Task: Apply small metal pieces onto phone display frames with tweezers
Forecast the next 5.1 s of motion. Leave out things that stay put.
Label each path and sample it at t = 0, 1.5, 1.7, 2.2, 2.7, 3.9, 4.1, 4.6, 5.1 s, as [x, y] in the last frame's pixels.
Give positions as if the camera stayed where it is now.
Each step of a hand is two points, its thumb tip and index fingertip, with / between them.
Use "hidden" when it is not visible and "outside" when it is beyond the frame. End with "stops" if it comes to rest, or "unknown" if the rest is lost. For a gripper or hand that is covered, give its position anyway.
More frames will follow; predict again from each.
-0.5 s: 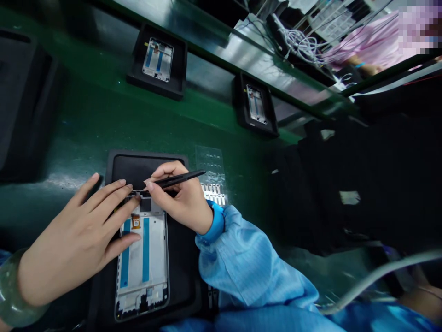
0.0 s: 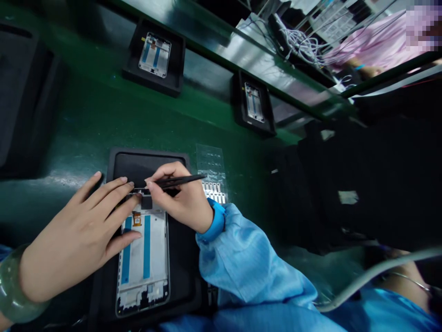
black tweezers: [174, 182] [163, 195] [168, 188] [170, 165] [181, 151] [146, 78] [139, 65] [163, 117] [206, 216]
black tray with phone display frame: [147, 240] [147, 240] [147, 240] [150, 242] [154, 224] hidden hidden hidden hidden
black tray with phone display frame: [155, 56] [155, 56] [155, 56] [155, 56] [155, 56] [101, 24] [116, 30] [138, 171] [143, 232]
left hand: [139, 232]/[141, 198] [138, 229]/[141, 195] [138, 229]/[142, 195] [138, 222]/[142, 200] [136, 220]/[136, 186] [58, 189]/[55, 151] [61, 181]/[63, 148] [68, 190]/[71, 155] [111, 194]/[94, 149]
right hand: [147, 184]/[151, 182] [144, 188]/[142, 191] [144, 189]/[143, 191] [171, 170]/[166, 161] [178, 149]/[177, 149] [115, 72]/[119, 64] [137, 74]/[139, 68] [165, 218]/[156, 225] [184, 205]/[177, 207]

